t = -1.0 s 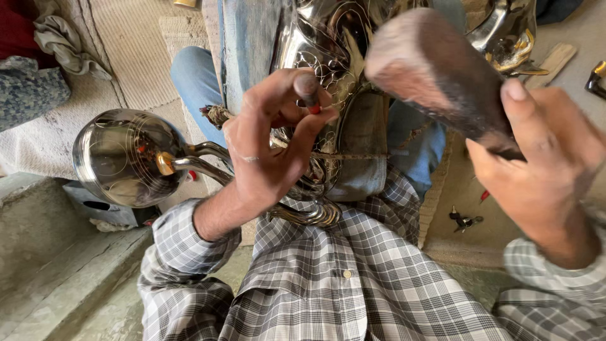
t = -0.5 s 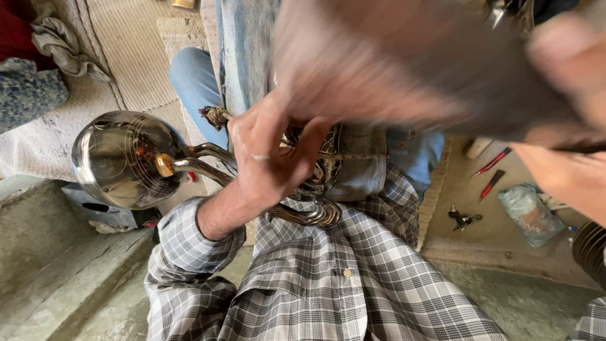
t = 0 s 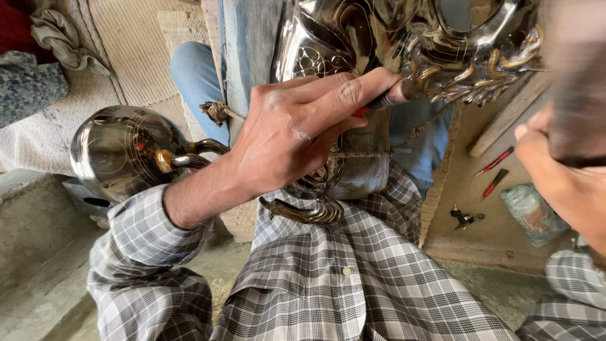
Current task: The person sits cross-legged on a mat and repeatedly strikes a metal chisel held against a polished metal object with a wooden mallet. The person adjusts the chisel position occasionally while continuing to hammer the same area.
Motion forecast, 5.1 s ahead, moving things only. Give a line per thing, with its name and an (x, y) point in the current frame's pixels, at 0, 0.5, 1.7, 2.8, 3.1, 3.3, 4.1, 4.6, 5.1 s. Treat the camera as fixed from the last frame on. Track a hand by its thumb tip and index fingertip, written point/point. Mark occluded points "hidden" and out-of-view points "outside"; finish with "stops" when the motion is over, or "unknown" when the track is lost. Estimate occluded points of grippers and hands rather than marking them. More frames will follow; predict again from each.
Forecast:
wooden mallet: (578, 85) (542, 129) (501, 189) (467, 142) (529, 200) (532, 218) (536, 207) (503, 99) (568, 20)
metal chisel with red band: (383, 99) (410, 127) (396, 153) (386, 128) (394, 147) (389, 159) (398, 156) (380, 94) (315, 81)
left hand: (342, 103)/(387, 78) (369, 128)/(427, 109) (372, 160)/(430, 156) (359, 123)/(411, 111) (367, 148)/(421, 137) (366, 153)/(419, 160) (369, 159)/(424, 153) (340, 107)/(377, 78) (312, 94)/(314, 57)
right hand: (518, 135)/(530, 133) (458, 162)/(544, 121) (434, 172)/(493, 182) (477, 171)/(506, 177) (447, 179)/(484, 169) (452, 175)/(506, 174) (470, 172)/(539, 182) (510, 138)/(582, 110) (511, 88)/(521, 80)

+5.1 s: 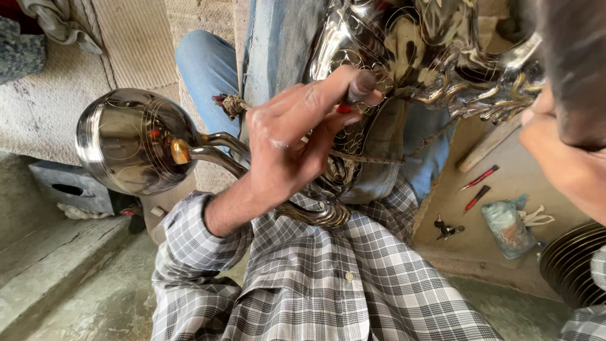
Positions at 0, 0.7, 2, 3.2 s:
wooden mallet: (575, 66) (397, 93) (535, 94) (364, 66)
metal chisel with red band: (354, 93) hidden (400, 100) hidden
left hand: (343, 104)/(364, 72) (325, 119)/(305, 91) (369, 111)/(424, 72) (314, 121)/(290, 112)
right hand: (515, 120)/(524, 113) (498, 108)/(467, 66) (496, 146)/(522, 137) (496, 102)/(443, 66)

